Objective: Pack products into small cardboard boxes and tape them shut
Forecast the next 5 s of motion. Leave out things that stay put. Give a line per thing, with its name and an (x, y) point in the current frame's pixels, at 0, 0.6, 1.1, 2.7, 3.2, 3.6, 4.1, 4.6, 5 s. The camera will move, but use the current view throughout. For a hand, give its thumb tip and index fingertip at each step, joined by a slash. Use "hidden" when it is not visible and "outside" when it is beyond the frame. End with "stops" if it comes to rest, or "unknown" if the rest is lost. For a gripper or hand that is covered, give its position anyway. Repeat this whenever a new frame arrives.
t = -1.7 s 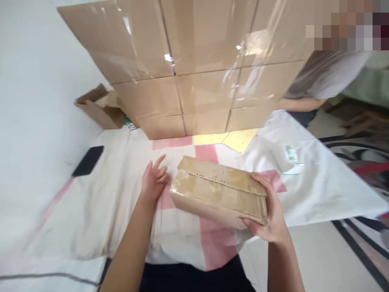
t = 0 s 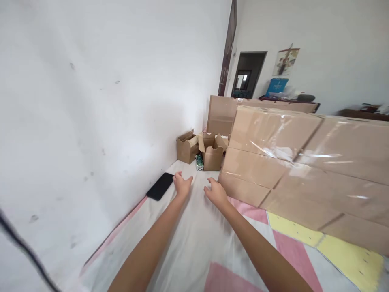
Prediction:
small cardboard box with notched flaps: (187, 148) (188, 145) (190, 142) (188, 149) (210, 179) (245, 226) outside outside outside
green and white bottle: (199, 162) (199, 162) (198, 164) (197, 163) (213, 185) outside outside outside outside
left hand: (192, 178)/(183, 172) (193, 157)/(186, 155) (195, 153)/(181, 149) (192, 159)/(180, 149) unknown
right hand: (206, 187)/(207, 179) (197, 170)/(201, 164) (197, 171)/(201, 163) (198, 167)/(199, 163) (215, 183)/(213, 178) outside/(363, 281) unknown

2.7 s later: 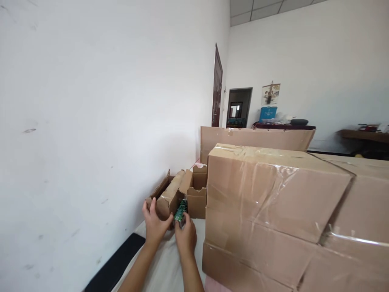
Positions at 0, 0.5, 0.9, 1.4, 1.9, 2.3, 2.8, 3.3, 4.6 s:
small cardboard box with notched flaps: (165, 196) (184, 265) outside hidden hidden hidden hidden hidden hidden
green and white bottle: (181, 212) (193, 270) hidden hidden hidden hidden hidden hidden hidden
right hand: (179, 223)/(183, 214) (190, 279)/(190, 259) unknown

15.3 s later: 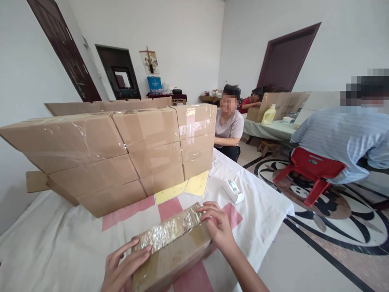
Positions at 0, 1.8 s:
right hand: (206, 217)/(201, 222) (211, 238)/(203, 207)

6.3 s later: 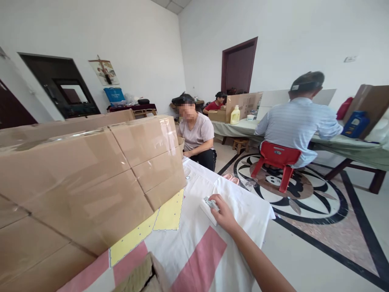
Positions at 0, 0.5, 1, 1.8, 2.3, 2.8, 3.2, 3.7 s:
right hand: (214, 210)/(209, 202) (213, 213)/(209, 203) (212, 209)/(209, 201) (216, 205)/(217, 211) (212, 200)/(217, 210) (216, 201)/(220, 210) (217, 202)/(222, 209) (222, 208)/(222, 215)

